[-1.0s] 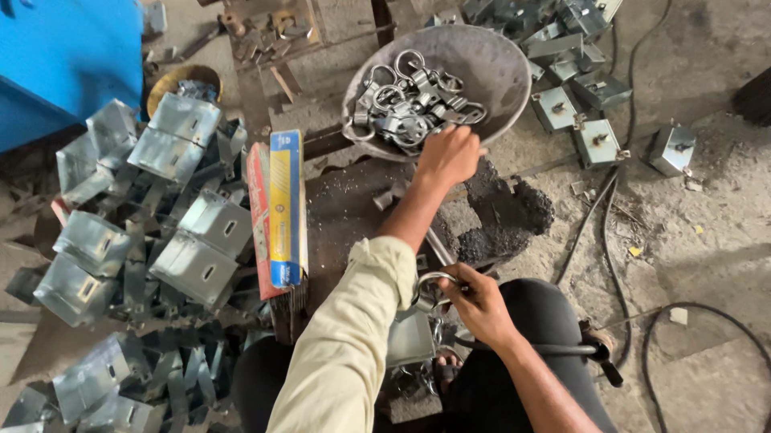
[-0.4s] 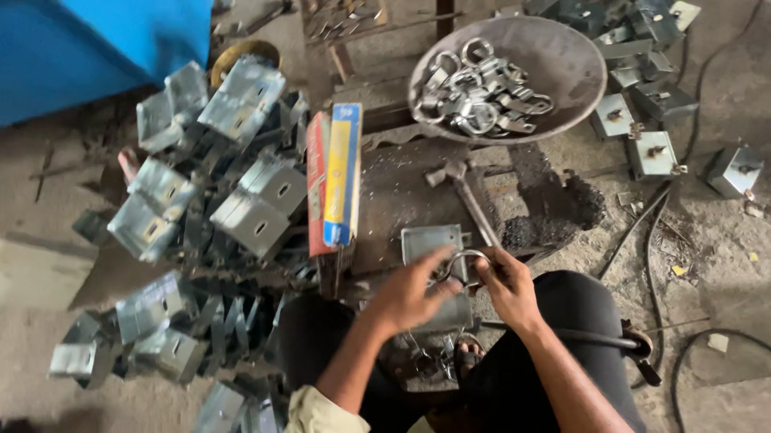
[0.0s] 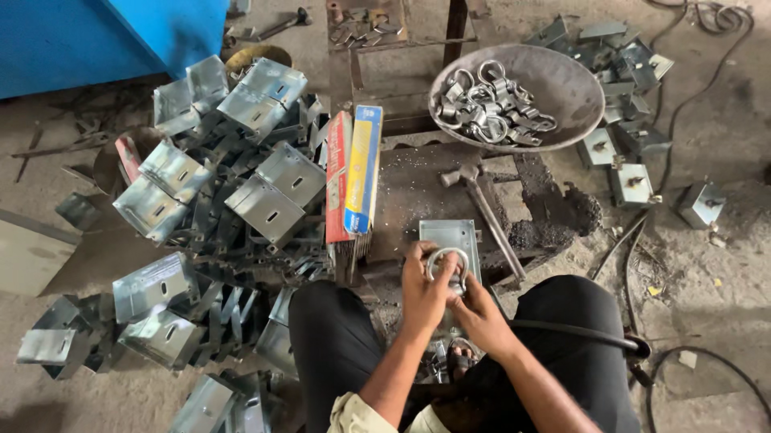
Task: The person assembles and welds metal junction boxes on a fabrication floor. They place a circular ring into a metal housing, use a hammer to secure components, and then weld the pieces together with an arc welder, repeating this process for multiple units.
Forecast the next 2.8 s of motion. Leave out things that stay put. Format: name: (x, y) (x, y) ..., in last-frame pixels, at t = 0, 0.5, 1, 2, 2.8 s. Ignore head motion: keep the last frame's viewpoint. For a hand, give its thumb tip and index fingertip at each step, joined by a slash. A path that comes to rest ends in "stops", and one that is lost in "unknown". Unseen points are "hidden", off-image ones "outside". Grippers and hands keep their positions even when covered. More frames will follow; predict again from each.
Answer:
steel ring with clip: (447, 267) (452, 288) (436, 347) (477, 306) (468, 269)
steel ring with clip: (492, 127) (492, 127) (492, 127) (503, 290) (478, 272)
left hand: (453, 256)/(443, 247) (454, 280)/(450, 275) (445, 351)/(434, 342) (495, 332)/(473, 275) (496, 299)/(485, 298)
right hand: (446, 290)/(445, 259) (457, 305)/(459, 275) (520, 188)/(521, 180) (490, 275)/(480, 237) (486, 266)/(481, 262)

